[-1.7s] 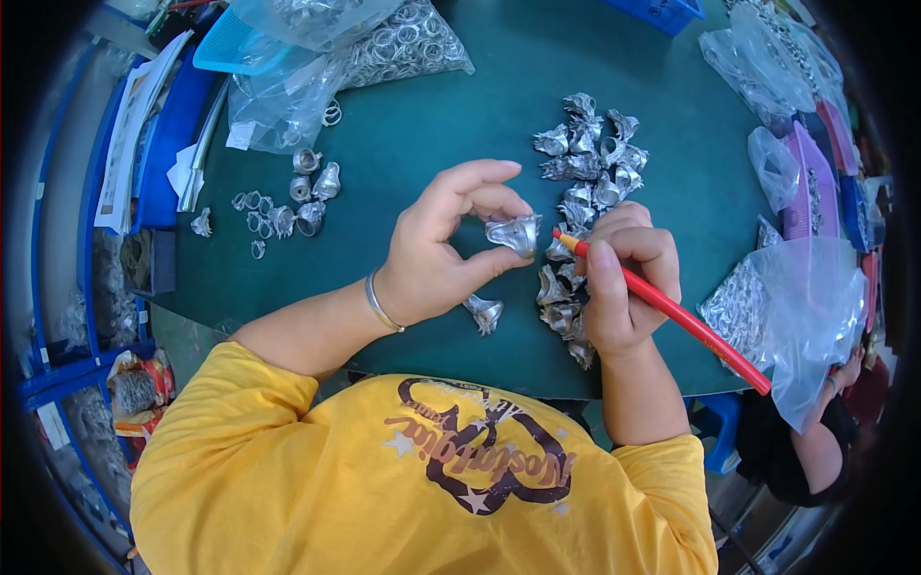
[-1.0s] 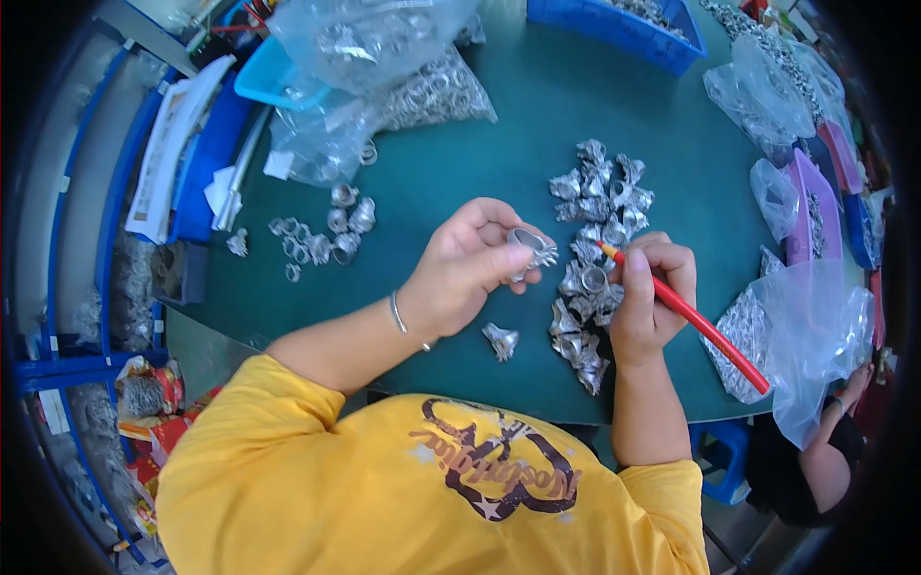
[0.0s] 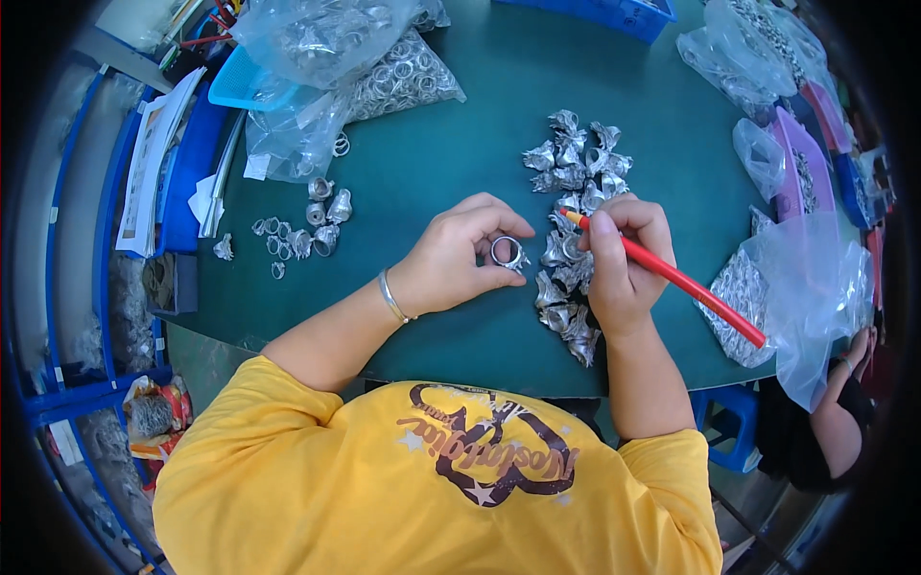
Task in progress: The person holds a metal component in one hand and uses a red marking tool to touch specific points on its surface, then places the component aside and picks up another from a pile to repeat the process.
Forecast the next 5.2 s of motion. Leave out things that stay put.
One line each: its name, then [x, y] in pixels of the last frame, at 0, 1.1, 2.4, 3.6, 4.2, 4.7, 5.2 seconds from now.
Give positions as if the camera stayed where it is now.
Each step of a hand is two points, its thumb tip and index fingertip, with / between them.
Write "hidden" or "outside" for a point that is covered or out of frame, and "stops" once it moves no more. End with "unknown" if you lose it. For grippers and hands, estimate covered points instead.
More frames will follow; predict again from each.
red marking pencil: [668, 272] [629, 306] [665, 275] [706, 259] [687, 266] [659, 283] [664, 281]
silver metal component: [508, 254] [498, 249] [508, 236] hidden hidden hidden hidden
silver metal component: [568, 247] [568, 247] [568, 247] [571, 245] [548, 226] [529, 227] [537, 221]
left hand: [519, 279]/[524, 243] [520, 273]/[509, 238] [516, 275]/[517, 208] [557, 258]/[565, 237] [544, 244]/[546, 201] [532, 248]/[538, 209] [535, 243]/[527, 207]
right hand: [593, 215]/[601, 223] [540, 264]/[557, 266] [601, 226]/[608, 236] [650, 193]/[657, 201] [624, 209]/[632, 217] [579, 237]/[591, 241] [592, 229]/[604, 234]

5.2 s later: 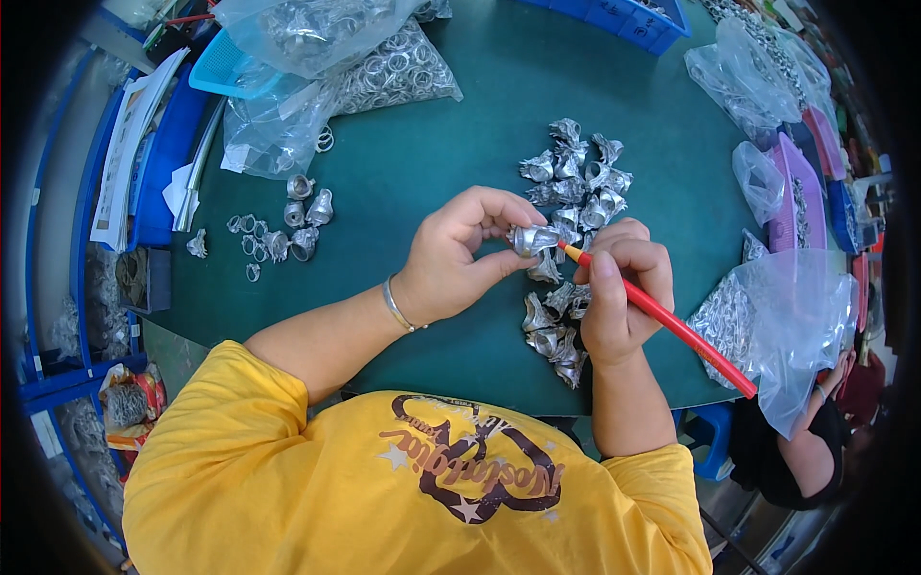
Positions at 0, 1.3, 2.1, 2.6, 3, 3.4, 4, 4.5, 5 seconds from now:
red marking pencil: [662, 313] [671, 305] [682, 301] [682, 297] [682, 298] [661, 292] [654, 293] [593, 302] [657, 301]
silver metal component: [545, 269] [545, 269] [545, 269] [545, 268] [532, 250] [550, 248] [520, 237] [532, 243] [533, 234]
left hand: [529, 261]/[525, 224] [531, 272]/[525, 232] outside [537, 291]/[537, 258] [540, 277]/[535, 237] [520, 233]/[522, 223] [519, 242]/[524, 212] [534, 262]/[537, 224] [529, 254]/[528, 211]
right hand: [592, 254]/[604, 260] [605, 241]/[613, 251] [626, 230]/[627, 242] [616, 227]/[621, 237] [616, 230]/[623, 239] [590, 230]/[597, 237] [593, 218]/[595, 209] [548, 239]/[564, 224] [620, 234]/[621, 212]

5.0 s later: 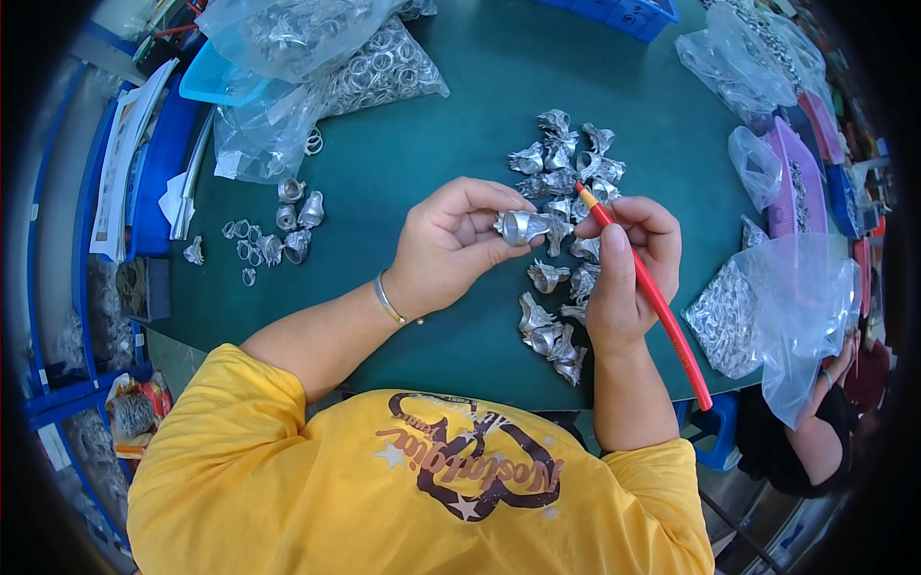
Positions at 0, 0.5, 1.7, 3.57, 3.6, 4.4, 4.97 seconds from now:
red marking pencil: [652, 292] [596, 289] [598, 296] [602, 269] [602, 270] [598, 271] [629, 270]
left hand: [519, 248]/[516, 204] [511, 239]/[509, 194] [509, 245]/[510, 209] [504, 215]/[511, 212] [504, 215]/[511, 212] [504, 210]/[512, 202] [514, 234]/[508, 206]
right hand: [611, 224]/[611, 201] [545, 228]/[561, 206] [534, 248]/[562, 228] [526, 247]/[565, 189] [526, 247]/[564, 190] [531, 238]/[562, 194] [586, 209]/[595, 171]

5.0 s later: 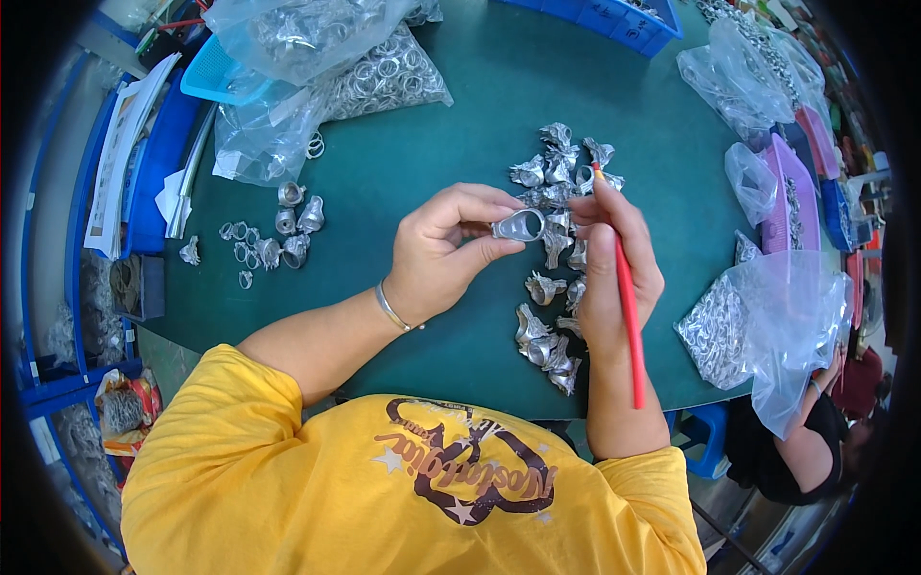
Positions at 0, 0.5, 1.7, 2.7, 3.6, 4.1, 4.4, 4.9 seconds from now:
red marking pencil: [626, 285] [657, 300] [674, 290] [698, 275] [646, 299] [635, 313] stops
silver metal component: [527, 172] [527, 172] [527, 172] [527, 172] [494, 247] [493, 259] stops
left hand: [513, 246]/[509, 218] [512, 248]/[508, 222] [514, 258]/[511, 225] [542, 176]/[550, 148] [507, 270]/[509, 229] [517, 277]/[511, 239] [513, 274]/[511, 232] [510, 267]/[512, 210]
right hand: [586, 225]/[596, 187] [594, 249]/[598, 259] [627, 232]/[628, 237] [662, 210]/[658, 212] [573, 254]/[579, 264] [560, 264]/[568, 272] [557, 275]/[565, 279] [559, 267]/[564, 273]

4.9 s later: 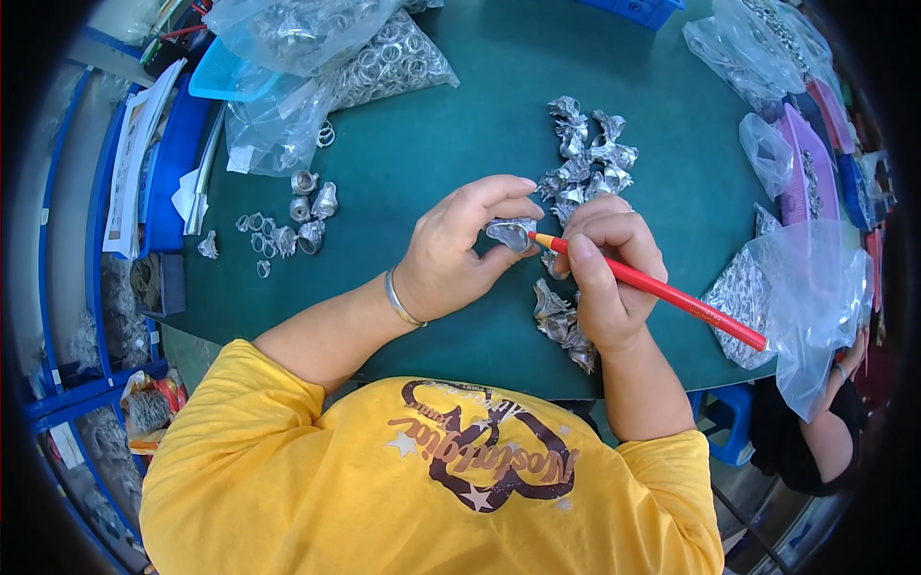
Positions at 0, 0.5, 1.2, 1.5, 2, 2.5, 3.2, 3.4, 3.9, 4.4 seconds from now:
red marking pencil: [651, 285] [693, 263] [746, 257] [736, 255] [683, 273] [670, 283] [635, 265] [638, 260] [627, 260] [664, 266]
silver metal component: [512, 233] [520, 211] hidden hidden hidden hidden hidden hidden hidden hidden
silver metal component: [551, 185] [551, 185] [551, 185] [523, 189] [532, 210] [529, 222] [546, 218] [552, 215] [557, 212] hidden
silver metal component: [573, 170] [573, 170] [573, 170] [539, 158] [535, 143] stops
left hand: [527, 243]/[525, 183] [494, 192]/[528, 184] [562, 132]/[557, 115] [531, 201]/[513, 188] [524, 227]/[533, 181] [528, 236]/[540, 202] [534, 233]/[532, 189] [521, 210]/[528, 188] [523, 219]/[523, 206] outside
right hand: [575, 239]/[581, 245] [654, 206]/[648, 201] [726, 188]/[717, 182] [707, 187]/[696, 184] [618, 218]/[620, 228] [587, 226]/[596, 232] [569, 208]/[600, 189] [574, 201]/[599, 185] [576, 202]/[600, 185] [634, 187]/[655, 177]

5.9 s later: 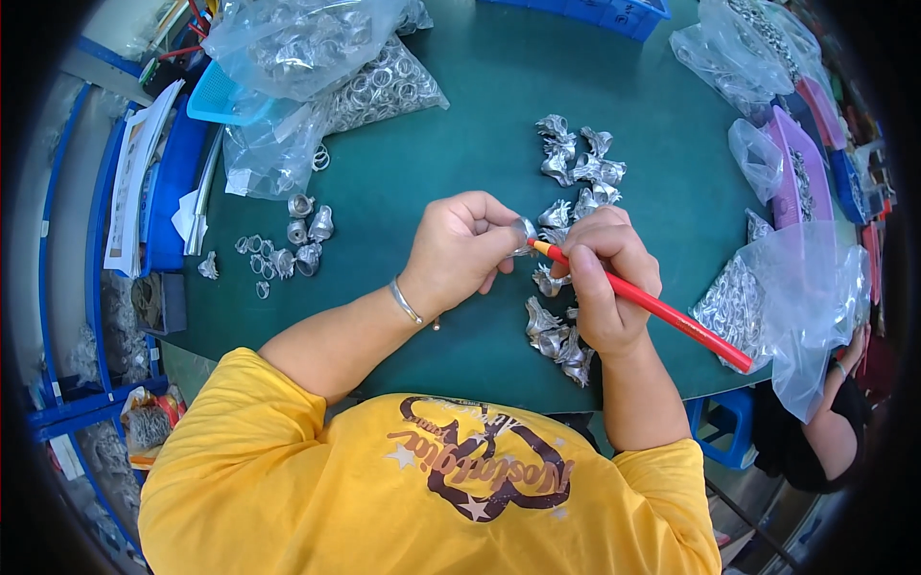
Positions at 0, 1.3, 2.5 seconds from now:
red marking pencil: [645, 299] [667, 273] [610, 275]
silver metal component: [557, 168] [557, 168] [511, 239]
left hand: [517, 228]/[520, 228] outside [525, 264]/[516, 221]
right hand: [572, 250]/[576, 256] [636, 197]/[659, 185] [563, 214]/[563, 186]

